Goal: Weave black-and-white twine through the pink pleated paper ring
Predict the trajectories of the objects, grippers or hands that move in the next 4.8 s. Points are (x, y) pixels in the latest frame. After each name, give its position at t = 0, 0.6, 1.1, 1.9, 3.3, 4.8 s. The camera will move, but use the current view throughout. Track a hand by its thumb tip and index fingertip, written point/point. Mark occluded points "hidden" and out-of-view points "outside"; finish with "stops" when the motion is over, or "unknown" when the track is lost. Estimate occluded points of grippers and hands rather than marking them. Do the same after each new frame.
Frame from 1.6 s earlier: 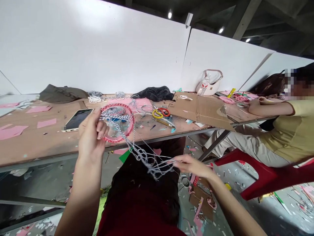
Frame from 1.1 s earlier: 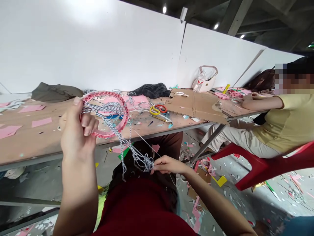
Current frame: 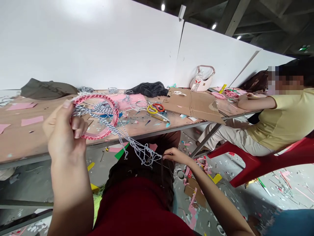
pink pleated paper ring: (95, 117) (70, 115) (63, 116) (120, 119) stops
black-and-white twine: (141, 151) (123, 164) (130, 152) (137, 141) (141, 143) (134, 142)
left hand: (77, 105)/(69, 119) (49, 105)/(41, 119) (40, 108)/(29, 120) (157, 153)/(153, 155) (138, 180)/(137, 188) (121, 113)/(119, 110)
right hand: (161, 157)/(165, 162) (140, 175)/(139, 168) (145, 154)/(147, 160) (158, 151)/(158, 157) (165, 146)/(165, 149) (158, 126)/(157, 127)

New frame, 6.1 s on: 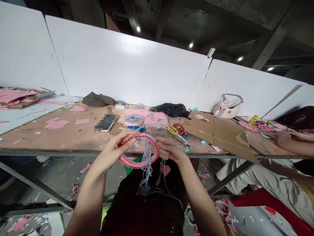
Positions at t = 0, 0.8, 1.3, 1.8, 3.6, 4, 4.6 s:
pink pleated paper ring: (139, 151) (138, 162) (145, 171) (143, 163) (119, 142) (128, 146) (109, 141)
black-and-white twine: (146, 168) (146, 175) (151, 182) (152, 175) (218, 177) (168, 187) (172, 184)
left hand: (138, 139)/(141, 135) (145, 153)/(147, 153) (148, 153)/(149, 156) (148, 145)/(153, 143) (119, 129)/(116, 123) (132, 133)/(130, 128) (108, 128)/(103, 120)
right hand: (158, 146)/(150, 144) (155, 158)/(150, 161) (158, 145)/(157, 153) (165, 149)/(163, 150) (237, 166)/(233, 162) (167, 183)/(167, 174) (169, 169)/(169, 167)

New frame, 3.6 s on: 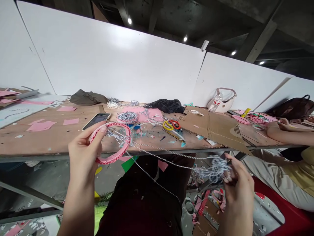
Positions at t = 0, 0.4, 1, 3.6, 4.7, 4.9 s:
pink pleated paper ring: (110, 142) (120, 146) (99, 142) (148, 164) (118, 142) (115, 140)
black-and-white twine: (212, 170) (164, 183) (169, 180) (149, 174) (241, 201) (225, 197)
left hand: (107, 128)/(105, 122) (123, 132)/(121, 127) (96, 128)/(90, 120) (154, 153)/(158, 147) unknown
right hand: (230, 160)/(227, 155) (163, 179)/(163, 171) (166, 165)/(166, 163) (195, 160)/(193, 162) (281, 200)/(274, 208) (247, 187)/(245, 195)

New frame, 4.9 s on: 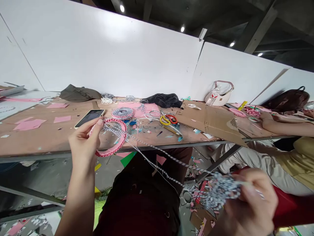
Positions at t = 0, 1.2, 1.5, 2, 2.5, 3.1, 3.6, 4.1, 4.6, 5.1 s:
pink pleated paper ring: (109, 137) (143, 155) (138, 152) (138, 152) (139, 152) (140, 153) (139, 163) (136, 156) (146, 157) (137, 153)
black-and-white twine: (221, 190) (148, 161) (144, 163) (147, 164) (152, 161) (146, 161) (153, 169) (151, 159) (155, 167) (150, 161)
left hand: (103, 121)/(103, 116) (148, 141)/(154, 139) (143, 138)/(148, 135) (142, 139)/(147, 137) (147, 143)/(153, 141) (147, 143)/(152, 140) (149, 149)/(157, 146) (142, 146)/(147, 147) (152, 157)/(159, 155) (146, 148)/(147, 149)
right hand: (243, 180)/(241, 188) (153, 157)/(153, 159) (169, 156)/(171, 156) (153, 157)/(156, 162) (160, 157)/(166, 153) (144, 162)/(149, 163) (157, 152)/(157, 154) (166, 155)/(166, 160) (163, 148)/(162, 150) (155, 151)/(152, 149)

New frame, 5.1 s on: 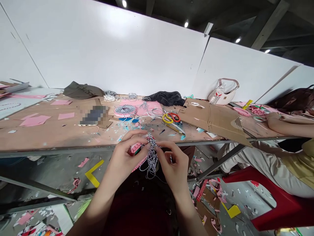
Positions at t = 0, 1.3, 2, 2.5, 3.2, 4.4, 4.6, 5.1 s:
pink pleated paper ring: (139, 151) (136, 147) (135, 147) (128, 139) (137, 154) (143, 151) (141, 150) (126, 147)
black-and-white twine: (152, 159) (147, 156) (148, 152) (154, 156) (152, 154) (151, 158) (153, 157) (162, 149)
left hand: (149, 146)/(149, 147) (145, 146)/(146, 146) (145, 145)/(146, 147) (130, 140)/(135, 144) (146, 149)/(150, 151) (149, 148)/(156, 148) (148, 149)/(154, 151) (132, 138)/(137, 140)
right hand: (157, 149)/(155, 146) (162, 146)/(159, 141) (166, 145)/(165, 137) (178, 150)/(177, 152) (176, 137)/(173, 134) (153, 150)/(157, 150) (157, 150)/(160, 153) (189, 142)/(194, 148)

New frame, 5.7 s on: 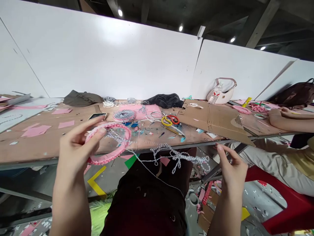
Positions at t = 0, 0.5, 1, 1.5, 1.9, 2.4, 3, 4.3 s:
pink pleated paper ring: (108, 142) (141, 165) (142, 182) (138, 183) (142, 161) (142, 152) (129, 147) (116, 136)
black-and-white twine: (179, 157) (132, 194) (143, 195) (138, 195) (153, 168) (152, 166) (162, 161) (180, 172)
left hand: (108, 129)/(106, 119) (142, 158)/(145, 147) (139, 186)/(150, 170) (141, 175)/(153, 166) (147, 151)/(153, 142) (146, 151)/(154, 140) (132, 137)/(130, 127) (115, 126)/(110, 116)
right hand: (216, 146)/(214, 145) (147, 152)/(143, 155) (182, 121)/(181, 122) (213, 125)/(215, 120) (175, 157)/(162, 144) (156, 158)/(153, 152) (191, 164)/(192, 167) (189, 158)/(191, 165)

